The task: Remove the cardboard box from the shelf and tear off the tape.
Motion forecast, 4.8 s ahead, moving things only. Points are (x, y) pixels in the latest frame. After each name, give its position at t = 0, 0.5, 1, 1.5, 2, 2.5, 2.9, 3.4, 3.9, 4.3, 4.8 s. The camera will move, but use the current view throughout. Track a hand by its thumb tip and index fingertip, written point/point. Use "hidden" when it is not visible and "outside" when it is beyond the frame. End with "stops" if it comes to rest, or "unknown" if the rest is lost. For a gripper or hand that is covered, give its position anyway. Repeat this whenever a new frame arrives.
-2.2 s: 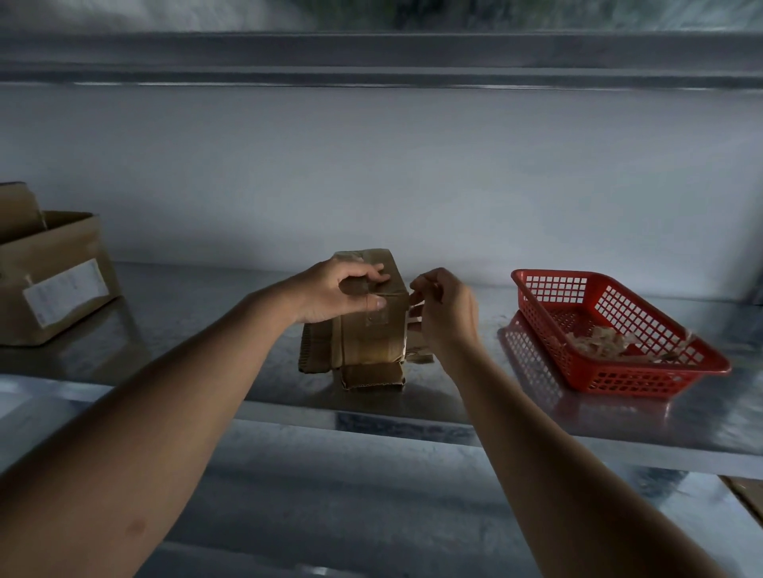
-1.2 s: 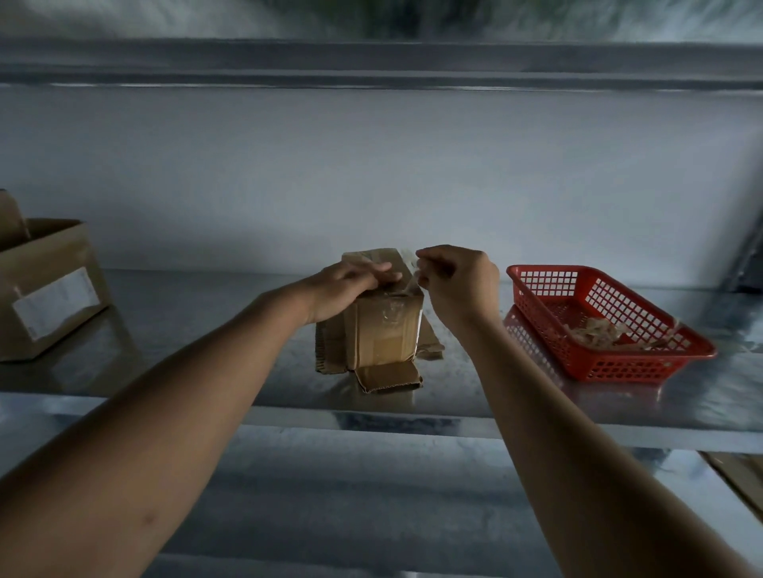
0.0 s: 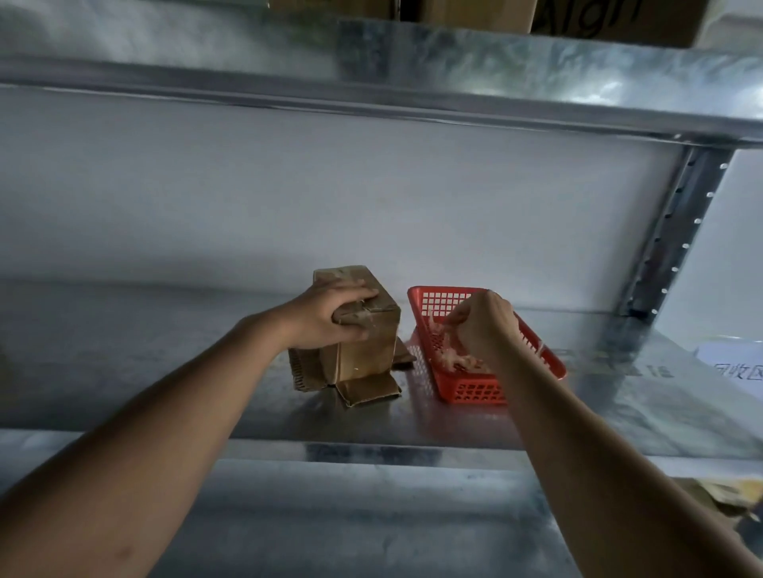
small brown cardboard box: (356, 335) (361, 333) (361, 333) (360, 333) (360, 333) (358, 333) (359, 333) (358, 333) (353, 335) (331, 340) (314, 335)
strip of clear tape: (438, 324) (435, 332) (470, 324) (434, 327) (440, 335) (466, 336) (465, 323) stops
left hand: (369, 335)/(376, 289) (374, 333)/(380, 288) (375, 332)/(381, 288) (374, 333)/(378, 288) (371, 332)/(379, 287) (373, 333)/(380, 287) (374, 332)/(380, 287) (374, 333)/(378, 288) (368, 346)/(378, 289) (350, 348)/(354, 291) (307, 292)/(326, 297)
right hand: (445, 332)/(446, 326) (449, 341)/(447, 329) (474, 329)/(498, 317) (448, 319)/(450, 319) (442, 339)/(478, 319) (479, 334)/(511, 328) (473, 341)/(512, 300) (439, 332)/(462, 305) (385, 321)/(377, 308) (386, 316)/(377, 300) (363, 293)/(365, 288)

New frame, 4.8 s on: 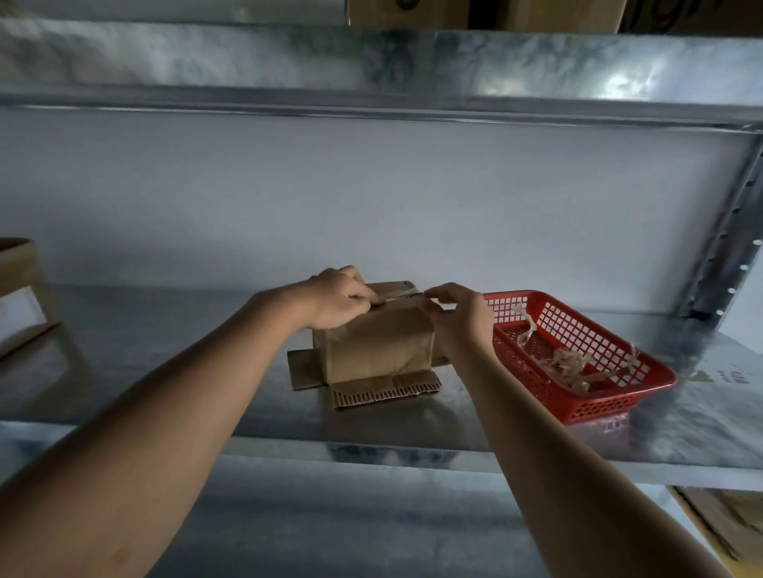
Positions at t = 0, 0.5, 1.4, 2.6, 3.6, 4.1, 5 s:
small brown cardboard box: (374, 340) (346, 345) (360, 349) (365, 349) (376, 349) (380, 347) (388, 338)
strip of clear tape: hidden hidden (389, 334) (406, 341) (413, 318) (411, 325) (428, 308)
left hand: (368, 297)/(384, 302) (356, 301)/(362, 296) (363, 305)/(370, 291) (388, 317)/(376, 298) (385, 299)/(380, 303) (387, 309)/(403, 299) (409, 305)/(415, 296)
right hand: (422, 297)/(423, 292) (377, 299)/(365, 304) (398, 339)/(396, 334) (410, 345)/(412, 334) (434, 322)/(422, 319) (416, 318)/(434, 324) (439, 306)/(439, 305)

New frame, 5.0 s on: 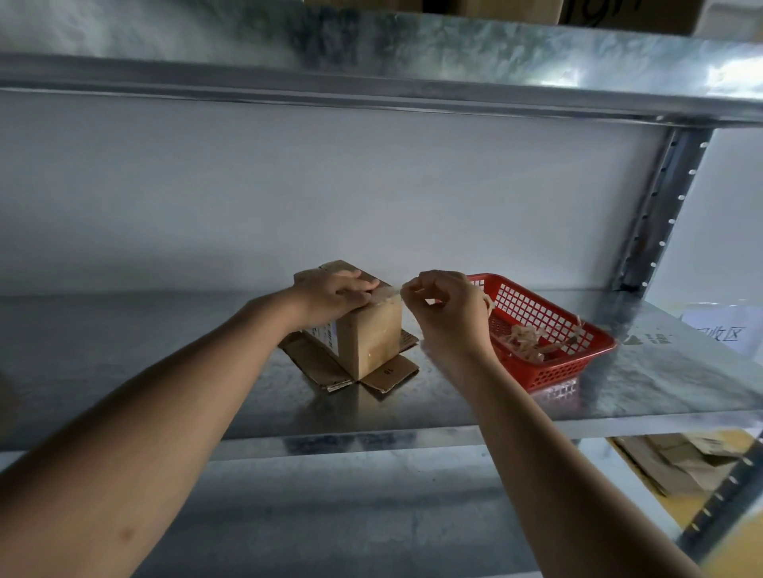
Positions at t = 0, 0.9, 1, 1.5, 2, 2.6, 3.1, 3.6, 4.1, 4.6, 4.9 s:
small brown cardboard box: (355, 327) (349, 324) (349, 325) (349, 324) (350, 324) (350, 323) (350, 323) (349, 323) (357, 322) (383, 323) (389, 322)
strip of clear tape: (395, 293) (382, 290) (381, 291) (375, 295) (383, 281) (371, 286) (364, 294) (362, 302) (416, 286) (481, 317) (486, 319)
left hand: (375, 292)/(380, 283) (376, 293)/(379, 286) (376, 292)/(379, 284) (376, 293)/(383, 288) (370, 289)/(382, 283) (368, 286)/(364, 273) (369, 288)/(363, 273) (377, 285)/(366, 273) (393, 308)/(388, 279) (411, 310)/(410, 277) (416, 310)/(415, 278)
right hand: (405, 291)/(405, 290) (385, 291)/(397, 281) (385, 290)/(406, 269) (370, 302)/(377, 295) (401, 278)/(384, 268) (371, 289)/(372, 272) (368, 295)/(363, 288) (373, 309)/(367, 299) (418, 272)/(424, 277) (474, 301)/(492, 307) (485, 324)/(493, 321)

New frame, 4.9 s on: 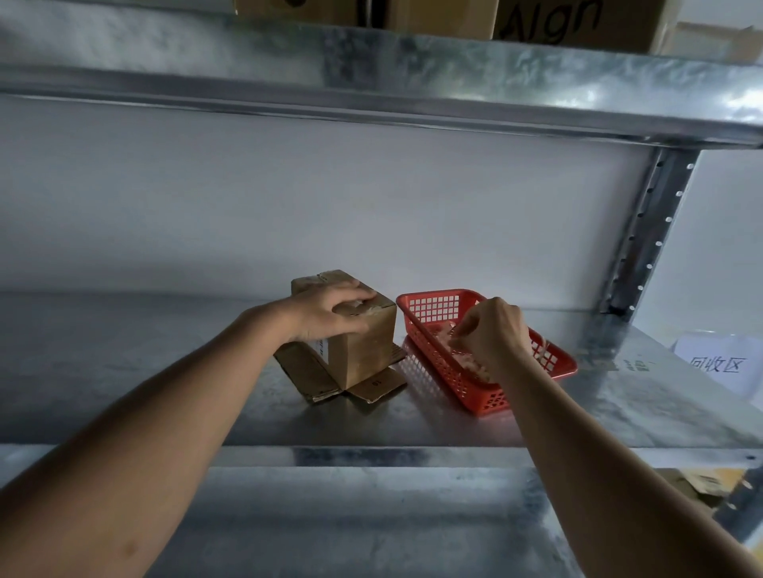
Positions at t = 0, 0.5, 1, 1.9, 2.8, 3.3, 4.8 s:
small brown cardboard box: (345, 334) (346, 337) (335, 343) (312, 346) stops
left hand: (371, 323)/(376, 291) (369, 326)/(374, 293) (357, 347)/(351, 292) (346, 342)/(340, 300) (348, 347)/(329, 313) (345, 349)/(334, 306) (349, 345)/(336, 290)
right hand: (446, 341)/(454, 338) (482, 310)/(473, 297) (364, 315)/(358, 307) (369, 316)/(369, 307) (372, 312)/(373, 300) (375, 323)/(373, 307) (362, 318)/(359, 319)

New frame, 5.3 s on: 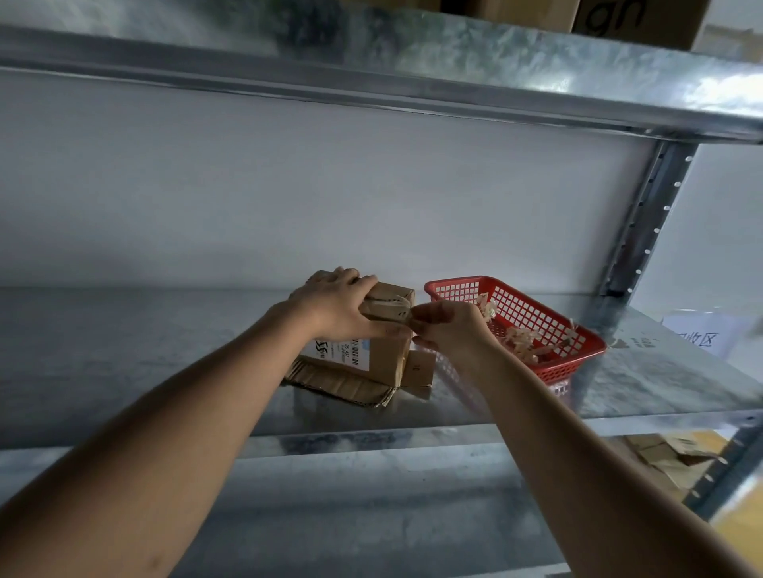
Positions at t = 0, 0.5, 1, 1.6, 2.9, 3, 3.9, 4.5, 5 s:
small brown cardboard box: (358, 336) (357, 336) (354, 339) (358, 341) (344, 330) stops
strip of clear tape: (398, 305) (412, 295) (404, 300) (383, 270) (404, 265) (372, 290) (353, 315) (351, 330) (364, 332)
left hand: (407, 330)/(377, 278) (407, 333)/(377, 283) (399, 301)/(380, 283) (398, 303)/(378, 283) (352, 287)/(364, 299) (345, 289)/(365, 295) (331, 288)/(361, 287) (330, 292)/(361, 286) (378, 314)/(365, 284)
right hand: (408, 323)/(411, 315) (424, 298)/(424, 283) (406, 303)/(410, 295) (394, 261)/(385, 258) (387, 284)/(393, 259) (368, 294)/(367, 270) (354, 318)/(369, 279) (364, 332)/(358, 325) (365, 337)/(362, 344)

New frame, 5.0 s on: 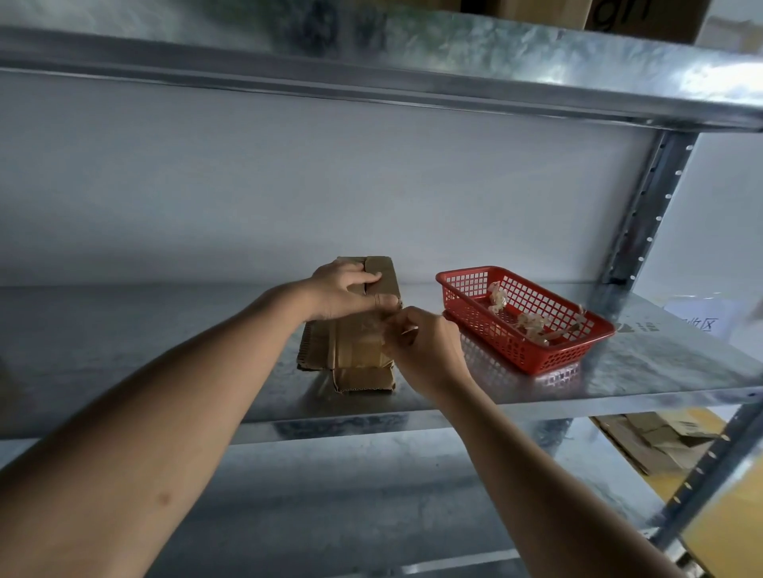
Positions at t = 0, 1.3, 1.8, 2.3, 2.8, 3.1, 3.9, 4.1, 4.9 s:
small brown cardboard box: (360, 322) (408, 321) (433, 321) stops
strip of clear tape: (385, 319) (486, 282) (517, 287) (505, 301) (509, 301) (516, 302) (512, 322) (506, 321) (517, 331)
left hand: (399, 302)/(381, 275) (439, 301)/(413, 269) (470, 297)/(434, 272) (485, 294)/(433, 272) stops
right hand: (386, 324)/(384, 331) (478, 274)/(491, 270) (514, 288)/(512, 274) (512, 299)/(510, 306) (511, 298)/(511, 292) (517, 297)/(521, 289) (510, 321)/(518, 315) (514, 334)/(509, 324) (518, 311)/(508, 297)

